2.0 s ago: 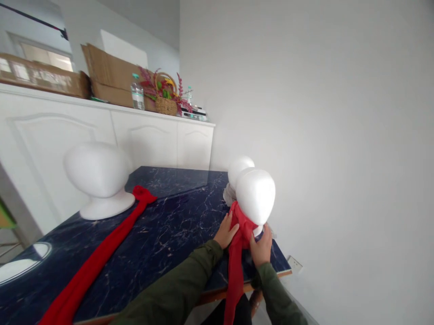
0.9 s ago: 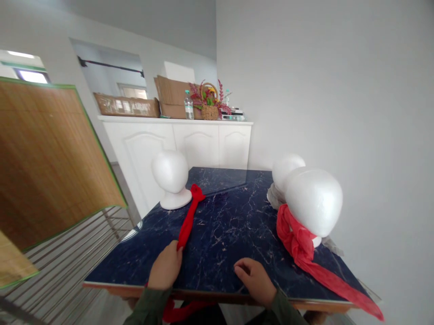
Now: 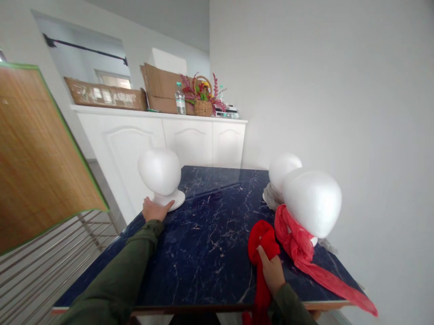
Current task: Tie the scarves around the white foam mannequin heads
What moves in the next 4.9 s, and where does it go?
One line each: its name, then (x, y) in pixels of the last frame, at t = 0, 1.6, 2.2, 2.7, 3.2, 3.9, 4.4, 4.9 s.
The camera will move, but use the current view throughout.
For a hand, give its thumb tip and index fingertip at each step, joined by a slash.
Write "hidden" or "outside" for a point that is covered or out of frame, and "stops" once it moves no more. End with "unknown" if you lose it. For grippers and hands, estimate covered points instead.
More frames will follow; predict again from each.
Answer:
white foam mannequin head: (161, 176) (228, 240) (232, 246) stops
bright red scarf: (263, 253) hidden hidden (274, 296) (259, 315) outside outside (224, 321)
left hand: (174, 200)/(147, 196) (222, 276)/(221, 260) unknown

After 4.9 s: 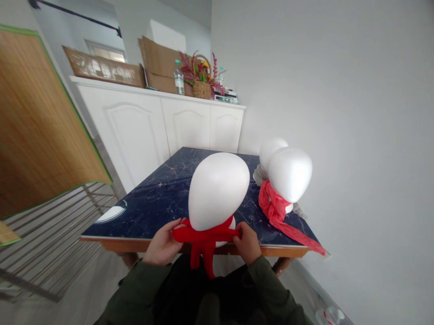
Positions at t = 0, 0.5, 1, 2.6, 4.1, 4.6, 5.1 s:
white foam mannequin head: (218, 195) (218, 195) (218, 195) (218, 195) (316, 210) (314, 208) (313, 208)
bright red scarf: (207, 237) (209, 245) (216, 241) (223, 239) (308, 250) (306, 249) (310, 254)
left hand: (183, 223)/(183, 220) (201, 240)/(205, 235) (202, 236)/(206, 226) (202, 233)/(202, 221) (290, 260)/(285, 225) (285, 255)/(282, 225) (274, 257)/(273, 228)
right hand: (238, 237)/(236, 234) (213, 261)/(213, 239) (229, 237)/(226, 236) (254, 246)/(255, 243) unknown

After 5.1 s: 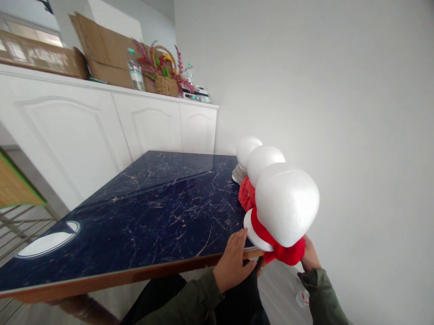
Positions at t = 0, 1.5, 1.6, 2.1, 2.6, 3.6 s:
bright red scarf: (285, 252) (277, 258) stops
left hand: (251, 263)/(249, 232) (176, 239)/(177, 228) stops
right hand: (289, 239)/(288, 231) (200, 238)/(199, 225) stops

